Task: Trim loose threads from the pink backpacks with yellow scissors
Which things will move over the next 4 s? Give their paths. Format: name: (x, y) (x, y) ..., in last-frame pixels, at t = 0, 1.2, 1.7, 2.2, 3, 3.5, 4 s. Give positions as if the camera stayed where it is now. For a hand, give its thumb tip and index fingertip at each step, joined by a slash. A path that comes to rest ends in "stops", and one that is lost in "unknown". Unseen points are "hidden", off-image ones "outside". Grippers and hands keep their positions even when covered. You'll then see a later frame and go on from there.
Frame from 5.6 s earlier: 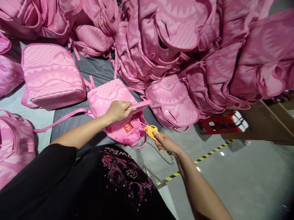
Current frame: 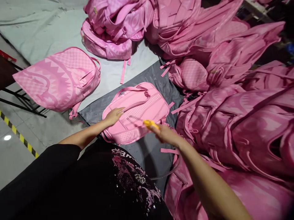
yellow tool with thin metal tip: (150, 125) (162, 166) (134, 155) (138, 159) (121, 162) (128, 160) (130, 169)
pink shark-print backpack: (136, 113) (145, 119) (141, 115) (144, 114) (146, 117) (153, 114) (164, 125)
left hand: (123, 113)/(125, 109) (127, 121)/(127, 116) (119, 110)/(125, 118) (122, 108)/(129, 117) (128, 132)/(130, 122) (146, 136)/(158, 129) (131, 152)/(135, 147)
right hand: (153, 123)/(153, 129) (161, 168)/(159, 165) (132, 159)/(134, 161) (135, 160)/(136, 161) (119, 164)/(120, 166) (126, 162)/(127, 162) (126, 170)/(126, 169)

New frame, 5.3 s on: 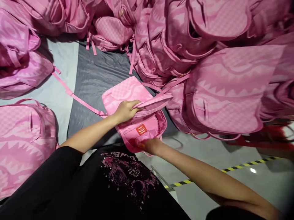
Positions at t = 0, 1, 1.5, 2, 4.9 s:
yellow tool with thin metal tip: hidden (147, 130) (143, 131) (162, 118) hidden
pink shark-print backpack: (24, 147) (24, 147) (24, 147) (24, 147) (10, 158)
left hand: (139, 107)/(141, 108) (141, 106)/(139, 110) (143, 102)/(142, 104) (144, 105)/(145, 106) (59, 135)/(34, 133)

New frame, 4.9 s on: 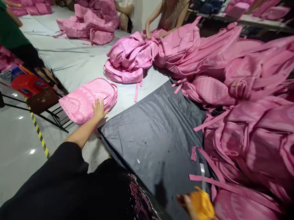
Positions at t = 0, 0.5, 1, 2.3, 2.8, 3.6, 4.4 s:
yellow tool with thin metal tip: hidden (162, 177) (177, 188) hidden (196, 170) (228, 204) (144, 176)
pink shark-print backpack: (88, 101) (109, 99) (146, 126) (154, 137) (156, 138) (168, 143) (161, 140)
left hand: (109, 113)/(104, 100) (119, 73)/(118, 81) (141, 156)/(139, 155) (133, 132)/(135, 141) (147, 163)/(152, 149) (162, 171)/(161, 163) (138, 133)/(138, 136)

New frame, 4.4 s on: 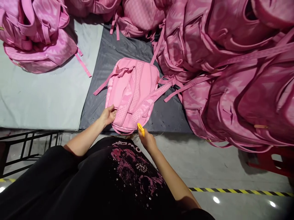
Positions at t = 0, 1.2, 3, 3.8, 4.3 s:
yellow tool with thin metal tip: (141, 130) (154, 145) (150, 140) (151, 136) (152, 132)
pink shark-print backpack: (132, 95) (133, 89) (142, 99) (160, 120) (145, 98)
left hand: (114, 105)/(116, 107) (117, 99)/(129, 102) (132, 131)/(140, 117) (166, 127)/(165, 130) (148, 89)/(139, 94)
right hand: (138, 131)/(139, 129) (149, 145)/(151, 145) (149, 143)/(149, 140) unknown

